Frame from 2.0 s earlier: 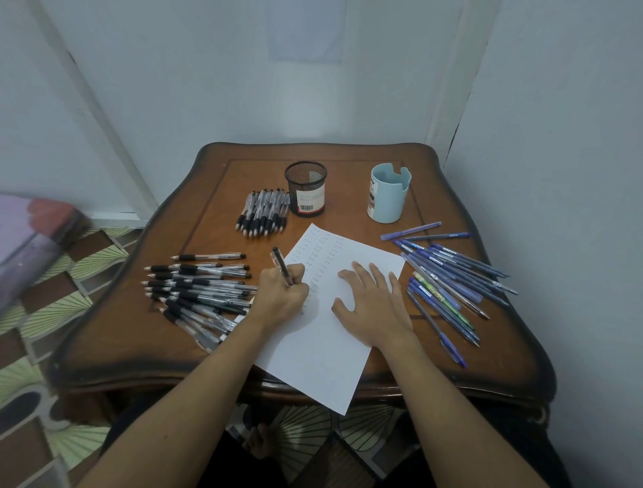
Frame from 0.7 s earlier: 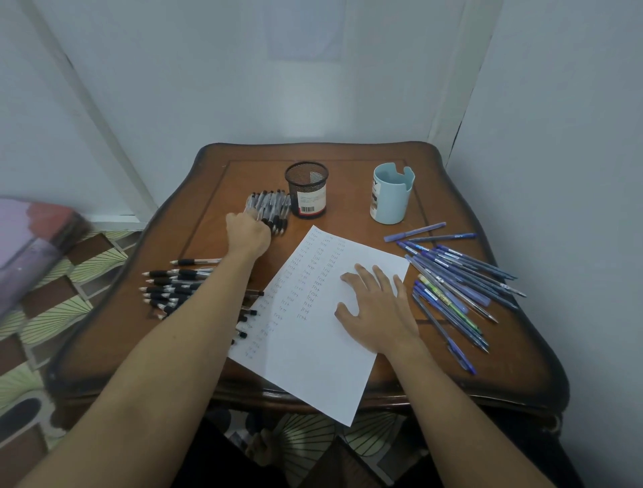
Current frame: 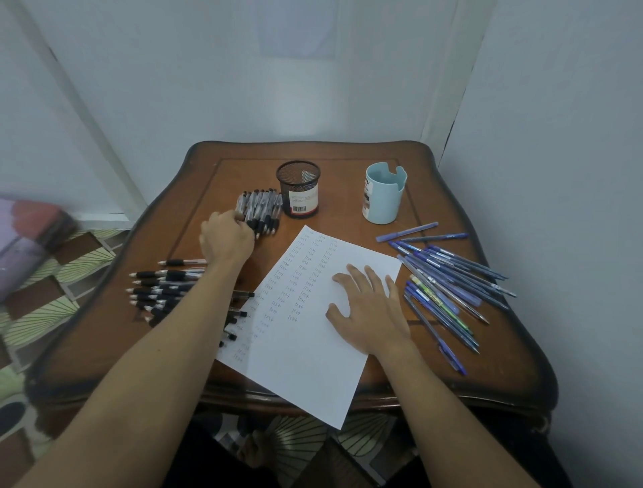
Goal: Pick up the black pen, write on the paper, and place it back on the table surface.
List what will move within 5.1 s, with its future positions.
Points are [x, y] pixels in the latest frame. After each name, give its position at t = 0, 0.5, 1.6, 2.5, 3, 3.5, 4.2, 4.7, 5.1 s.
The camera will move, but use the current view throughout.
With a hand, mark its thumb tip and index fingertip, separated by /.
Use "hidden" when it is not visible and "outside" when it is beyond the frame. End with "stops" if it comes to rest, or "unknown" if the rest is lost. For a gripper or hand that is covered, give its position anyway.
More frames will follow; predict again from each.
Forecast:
black pen with clear barrel: [193, 263] [183, 263] [264, 245] [254, 280] [259, 280] [261, 279] [263, 281] [253, 261] [250, 241]
left hand: [239, 222]/[240, 216] [227, 262]/[223, 264] [279, 246]/[299, 239] [274, 300]/[264, 302] [274, 298]/[267, 300] [276, 300]/[269, 303] [279, 301]/[274, 305] [261, 247]/[263, 250] [252, 229]/[260, 233]

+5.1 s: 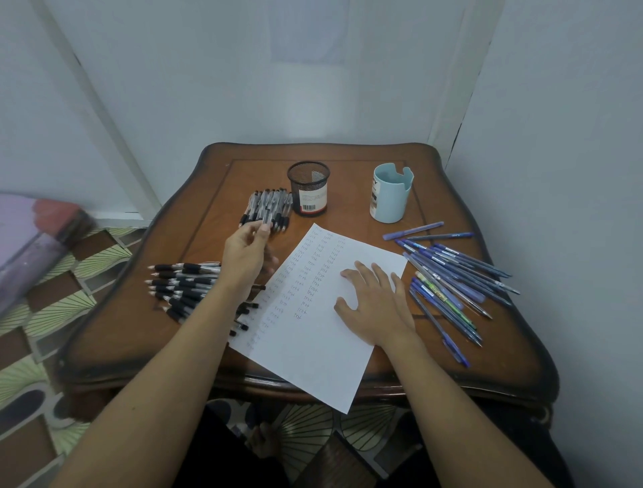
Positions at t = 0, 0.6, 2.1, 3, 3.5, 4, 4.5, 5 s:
black pen with clear barrel: [263, 235] [251, 211] hidden hidden hidden hidden hidden hidden
black pen with clear barrel: hidden hidden [238, 264] [267, 229] [273, 235] [289, 267] [265, 280] [271, 273]
left hand: [265, 225]/[272, 229] [249, 227]/[248, 212] [245, 262]/[242, 261] [279, 225]/[278, 229] [290, 231]/[293, 224] [307, 252]/[309, 265] [291, 293]/[283, 299] [283, 297]/[276, 298]

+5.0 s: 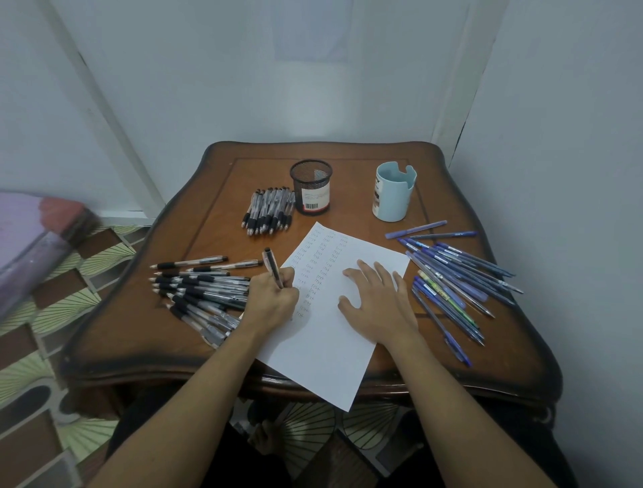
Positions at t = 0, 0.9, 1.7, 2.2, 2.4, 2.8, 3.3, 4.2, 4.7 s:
black pen with clear barrel: [273, 271] [276, 273] [272, 268] [285, 245] [269, 216] [256, 204] hidden hidden hidden
black pen with clear barrel: [227, 266] [227, 266] [227, 266] [227, 266] hidden hidden hidden [277, 245] [288, 267]
left hand: [285, 295]/[278, 296] [288, 298]/[286, 303] [296, 273]/[295, 274] [287, 233]/[296, 252] [271, 212]/[278, 230] [255, 223]/[259, 219] [262, 224]/[262, 212] [283, 246]/[288, 235] [309, 249]/[309, 249]

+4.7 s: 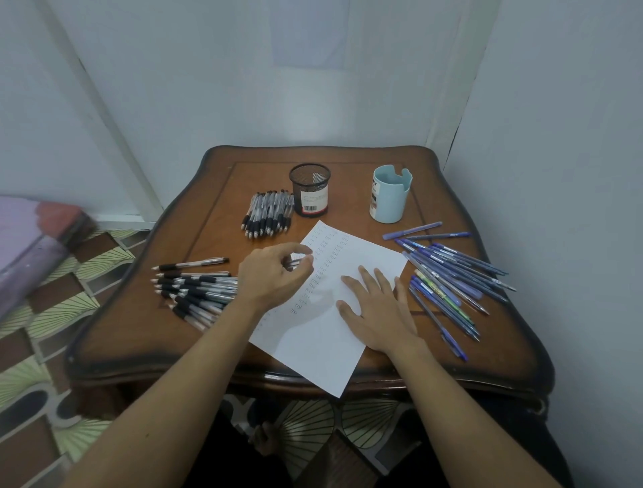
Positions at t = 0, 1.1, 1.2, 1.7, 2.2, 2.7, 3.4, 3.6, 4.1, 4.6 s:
black pen with clear barrel: [293, 263] [270, 268] [271, 268] [272, 268] [276, 269] [278, 271] [279, 261] [279, 257] [259, 214] [255, 205]
left hand: [310, 248]/[310, 249] [287, 291]/[278, 294] [286, 291]/[276, 293] [286, 291]/[278, 293] [288, 291]/[281, 295] [292, 293]/[284, 296] [277, 241]/[294, 253] [278, 241]/[292, 245] [259, 210]/[265, 221] [265, 210]/[250, 203]

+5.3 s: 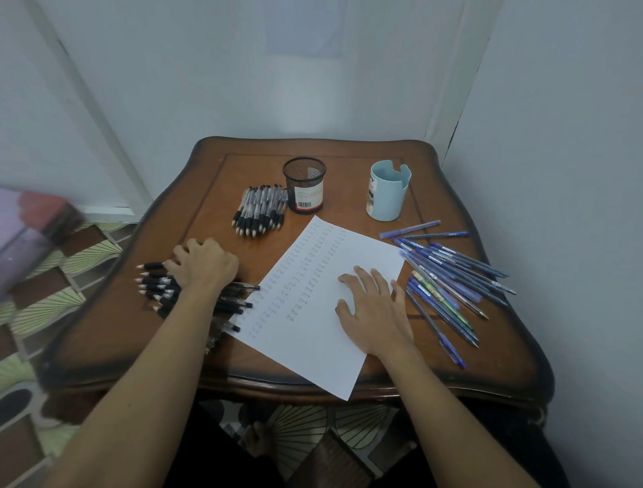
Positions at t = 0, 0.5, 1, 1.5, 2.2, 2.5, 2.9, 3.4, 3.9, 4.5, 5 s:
black pen with clear barrel: [159, 266] [194, 266] [260, 228] [264, 249] [266, 297] [252, 283] [259, 282] [260, 282] [262, 283] [259, 282] [281, 281]
left hand: [222, 256]/[210, 248] [228, 264]/[231, 250] [268, 227]/[272, 216] [303, 238]/[298, 233] [301, 289]/[293, 288] [275, 297]/[265, 303] [273, 298]/[267, 301] [274, 298]/[266, 299] [276, 300]/[269, 301] [279, 300]/[271, 302] [283, 258]/[291, 263]

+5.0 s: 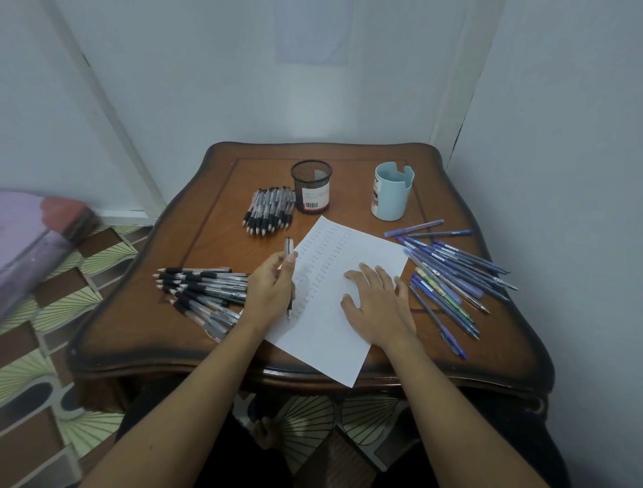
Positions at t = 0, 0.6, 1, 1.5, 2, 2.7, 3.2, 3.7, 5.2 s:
black pen with clear barrel: [289, 272] [265, 215] [256, 202] [254, 205] [234, 220] stops
black pen with clear barrel: hidden hidden hidden hidden [252, 279] [283, 261] [279, 273] [270, 288] [271, 287]
left hand: [291, 254]/[299, 259] [262, 220]/[272, 233] [261, 226]/[259, 219] [262, 227]/[257, 214] [261, 280]/[264, 269] [301, 251]/[292, 269] [286, 246]/[306, 247] [291, 291]/[286, 298] [285, 297]/[278, 301]

